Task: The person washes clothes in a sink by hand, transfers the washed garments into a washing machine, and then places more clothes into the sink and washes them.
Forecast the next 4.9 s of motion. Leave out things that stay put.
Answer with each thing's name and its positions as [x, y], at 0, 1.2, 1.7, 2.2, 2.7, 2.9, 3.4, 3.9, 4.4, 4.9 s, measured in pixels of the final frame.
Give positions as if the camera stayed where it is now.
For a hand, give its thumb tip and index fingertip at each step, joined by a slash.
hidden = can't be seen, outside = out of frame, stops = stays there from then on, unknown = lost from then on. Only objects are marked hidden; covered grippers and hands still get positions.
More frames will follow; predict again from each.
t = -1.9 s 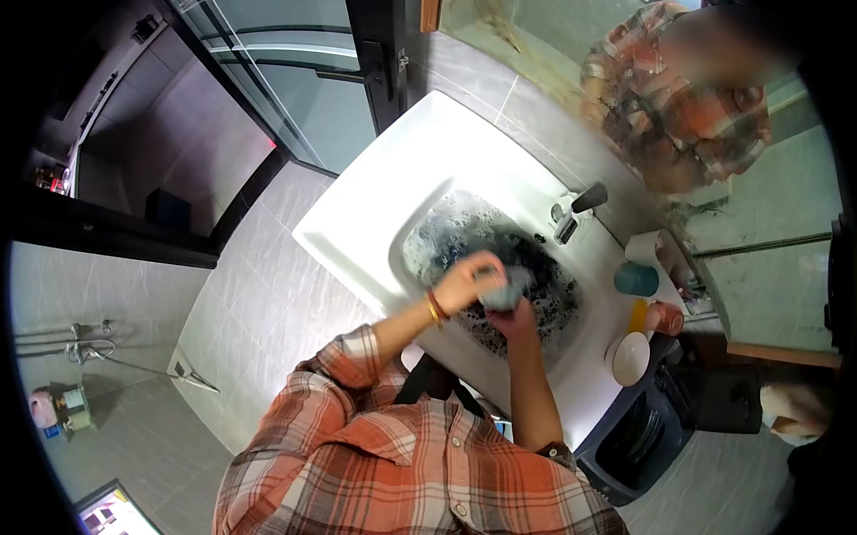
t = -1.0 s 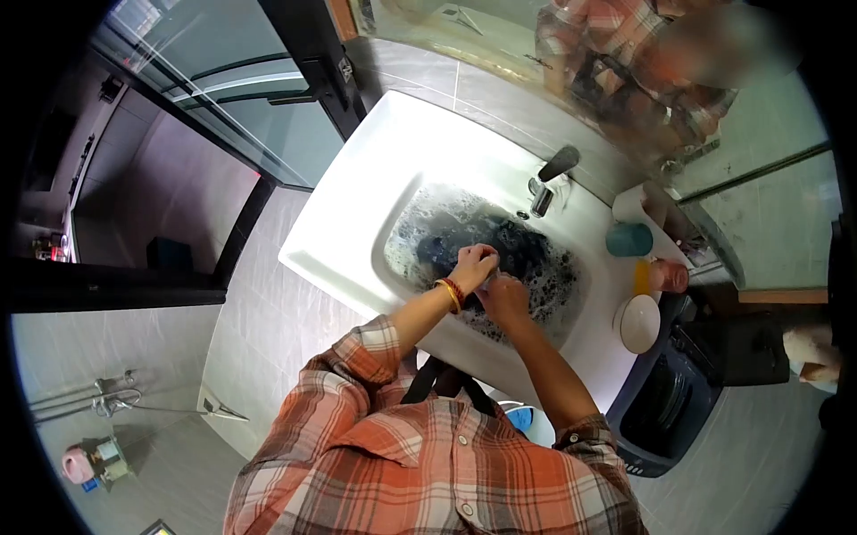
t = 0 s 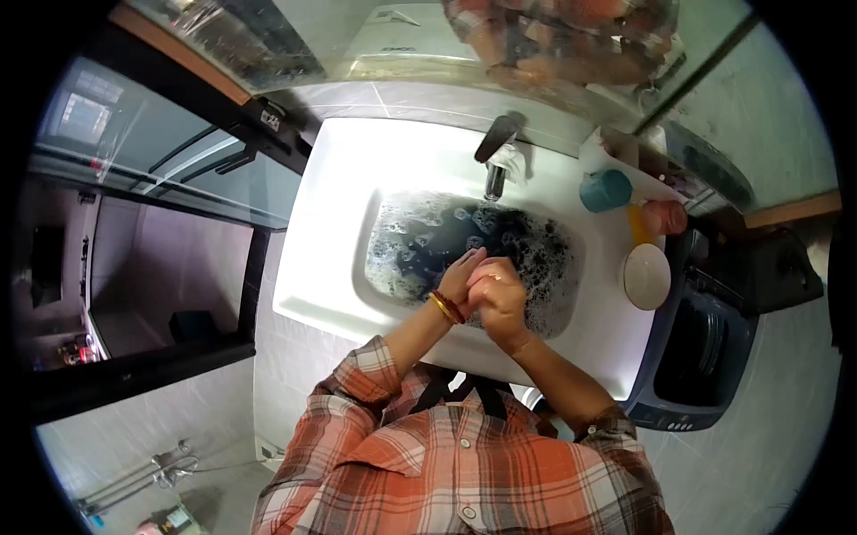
small grey-blue cloth: hidden hidden [566, 417] [563, 398] stops
light beige garment: hidden hidden hidden [657, 336] [657, 336] [657, 336] [657, 336] [656, 324] [693, 377] [773, 475]
black garment: hidden hidden hidden hidden hidden hidden hidden hidden [694, 351] [789, 405]
dark navy wet garment: [475, 238] [475, 238] [470, 260] [479, 262] [488, 259] [477, 262] stops
left hand: [478, 247]/[488, 255] [525, 291]/[523, 277] [507, 302]/[507, 280] [489, 290]/[485, 278] [467, 296]/[475, 268] [482, 316]/[491, 288] [513, 390]/[527, 339] [517, 388]/[535, 339] [516, 392]/[533, 342] [576, 415]/[617, 351]
right hand: [475, 297]/[480, 300] [574, 374]/[575, 372] [599, 428]/[597, 424] [679, 370]/[673, 367] [686, 374]/[682, 369] [682, 375]/[681, 372] [660, 347]/[670, 344] [648, 336]/[653, 337] [714, 369]/[711, 369] unknown

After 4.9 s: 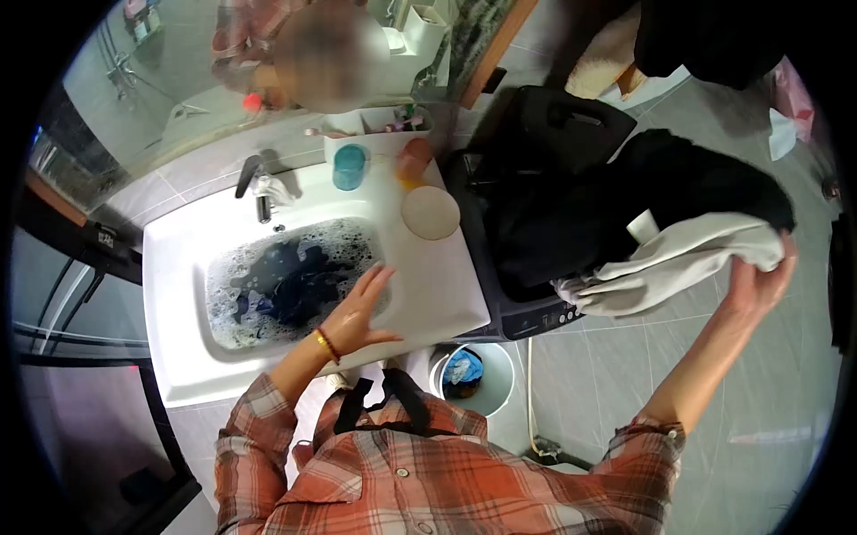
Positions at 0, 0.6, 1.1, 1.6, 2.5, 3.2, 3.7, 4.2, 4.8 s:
light beige garment: [676, 261] [382, 463] [269, 334] [284, 317] [248, 317] [278, 319] [282, 325] [261, 309] [292, 287]
black garment: [629, 201] [127, 166] [193, 302] [186, 290] stops
left hand: [399, 342]/[390, 268] [314, 264]/[309, 201] [178, 317]/[178, 301] [251, 345]/[248, 334] [177, 322]/[181, 311] [252, 352]/[245, 335] [251, 325]/[242, 322] [188, 255]/[196, 255] [289, 319]/[288, 295]

